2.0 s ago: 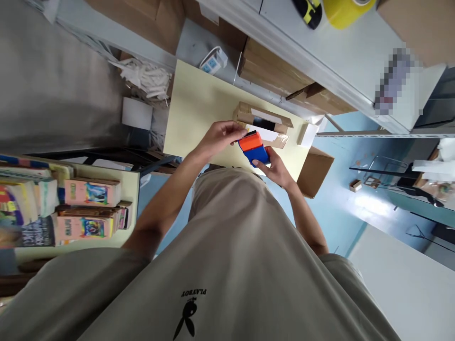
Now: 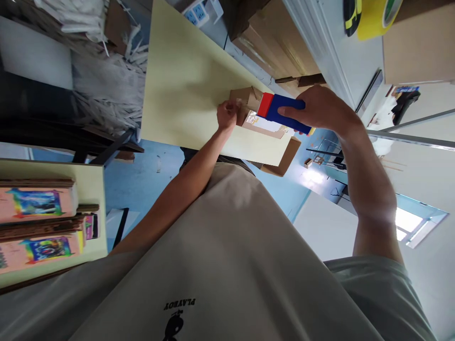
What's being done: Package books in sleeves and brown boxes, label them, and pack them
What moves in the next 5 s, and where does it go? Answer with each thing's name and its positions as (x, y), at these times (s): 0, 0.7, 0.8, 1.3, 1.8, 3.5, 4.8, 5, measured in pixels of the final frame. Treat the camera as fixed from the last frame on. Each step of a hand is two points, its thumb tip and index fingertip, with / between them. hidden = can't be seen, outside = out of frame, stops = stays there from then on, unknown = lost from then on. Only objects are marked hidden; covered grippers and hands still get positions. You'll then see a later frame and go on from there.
blue and orange tape dispenser: (285, 112) (283, 114) (286, 114) (277, 118) (270, 120) (279, 138) (341, 92) (356, 81)
small brown cardboard box: (255, 112) (261, 115) (260, 115) (259, 116) (253, 115) (264, 122) (288, 128) (266, 122)
left hand: (241, 98)/(235, 106) (256, 111)/(253, 101) (254, 112)/(252, 102) (250, 111)/(244, 103) (239, 104)/(239, 106) (258, 107)/(247, 116) (307, 120)/(298, 99) (252, 115)/(235, 103)
right hand: (275, 112)/(293, 113) (271, 115)/(289, 122) (275, 116)/(290, 122) (273, 121)/(282, 120) (266, 122)/(268, 114) (278, 140)/(276, 140) unknown

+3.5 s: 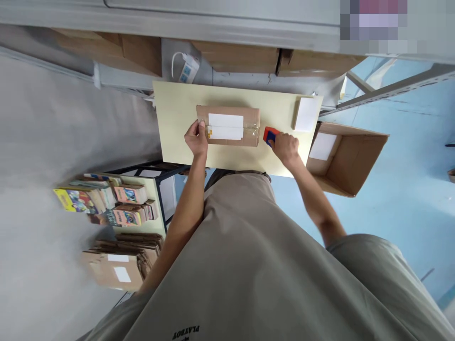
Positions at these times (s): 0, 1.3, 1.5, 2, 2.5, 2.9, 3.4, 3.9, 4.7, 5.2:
blue and orange tape dispenser: (274, 138) (297, 18) outside stops
small brown cardboard box: (228, 126) (220, 126) (225, 126) (232, 126) (228, 111) (230, 129) (226, 123) stops
left hand: (204, 114)/(205, 126) (234, 106)/(226, 82) (210, 124)/(199, 119) (212, 124)/(212, 127) (205, 134)/(207, 124) (206, 149)/(210, 138) (202, 132)/(203, 120) (248, 139)/(250, 132) (270, 141)/(275, 135) (271, 142)/(274, 137)

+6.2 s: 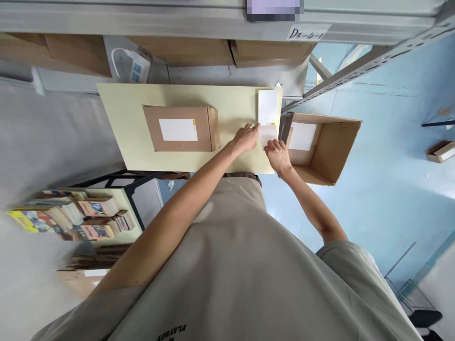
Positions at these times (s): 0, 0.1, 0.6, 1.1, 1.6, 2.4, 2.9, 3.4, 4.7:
white adhesive label: (268, 135) (268, 140) (242, 152) (202, 162) (104, 174) outside outside outside outside
left hand: (251, 139)/(258, 124) (252, 138)/(258, 124) (232, 151)/(232, 147) (183, 161)/(192, 159) (88, 174)/(113, 169) (12, 190)/(43, 179) (26, 174)/(27, 172) outside/(0, 176) (44, 185)/(29, 170)
right hand: (270, 151)/(266, 155) (272, 158)/(269, 161) (253, 144)/(264, 144) (218, 148)/(236, 149) (130, 155)/(165, 155) (18, 158)/(82, 150) (2, 182)/(48, 186) (4, 184)/(54, 171) (21, 184)/(53, 181)

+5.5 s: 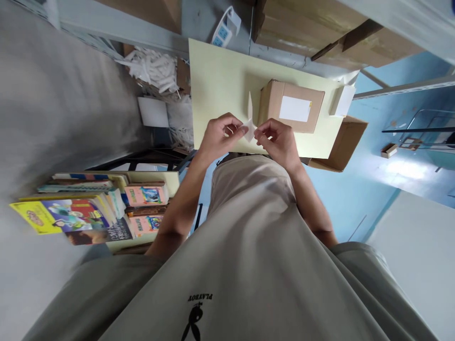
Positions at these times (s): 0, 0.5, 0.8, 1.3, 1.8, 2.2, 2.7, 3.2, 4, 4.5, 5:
white adhesive label: (251, 123) (260, 131) (270, 133) (291, 125) (308, 122) (306, 122) (291, 112) (287, 109) stops
label backing paper: (247, 130) (138, 84) hidden hidden hidden hidden hidden hidden hidden hidden hidden
left hand: (249, 130)/(239, 132) (144, 80)/(141, 89) unknown
right hand: (249, 130)/(259, 135) (265, 134)/(272, 140) (276, 135)/(279, 141) (300, 122)/(296, 129) (324, 122)/(314, 127) (320, 121)/(312, 129) (302, 110)/(301, 118) (296, 104)/(294, 110) (293, 103)/(294, 108) (290, 110)/(295, 112) (282, 110)/(288, 112)

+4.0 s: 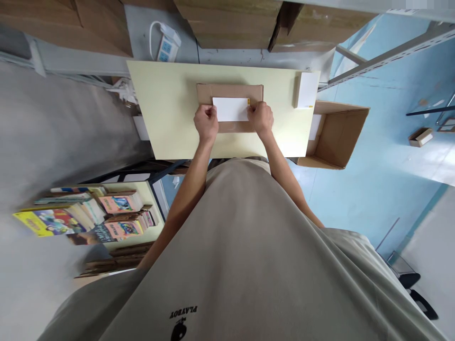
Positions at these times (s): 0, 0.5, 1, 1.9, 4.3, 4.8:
small brown cardboard box: (230, 108) (230, 108) (230, 108) (230, 108) (247, 133) (336, 148)
white adhesive label: (230, 109) (232, 110) (230, 109) (232, 109) hidden (367, 152)
left hand: (218, 98)/(214, 109) (219, 100)/(215, 110) (220, 99)/(215, 110) (218, 106)/(216, 110) (249, 131)/(245, 124) (348, 156)/(362, 143)
right hand: (237, 103)/(246, 108) (238, 111)/(247, 112) (231, 112)/(237, 113) (217, 104)/(222, 102) (290, 149)/(281, 145) (349, 174)/(340, 172)

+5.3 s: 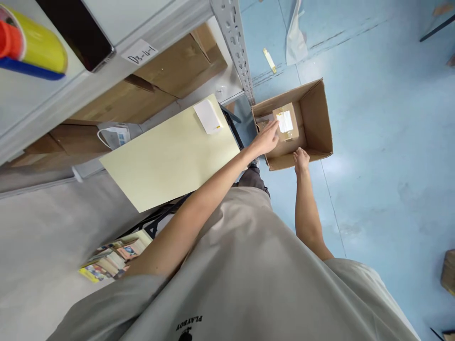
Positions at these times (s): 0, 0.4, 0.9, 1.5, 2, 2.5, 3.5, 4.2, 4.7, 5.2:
dark-covered book: (123, 276) (123, 276) (123, 276) (123, 276) (123, 276) (123, 276) (123, 276) (124, 277) (121, 276) (118, 305)
left hand: (275, 137)/(281, 119) (203, 155)/(198, 141) outside (152, 198)/(154, 185) (112, 277)/(101, 274) (136, 308)/(131, 306) (114, 270)/(112, 267) (133, 273)/(133, 273) (132, 276)/(133, 275) unknown
right hand: (297, 146)/(297, 149) (250, 133)/(251, 134) outside (138, 161)/(135, 150) (110, 269)/(115, 261) (100, 310)/(109, 297) unknown

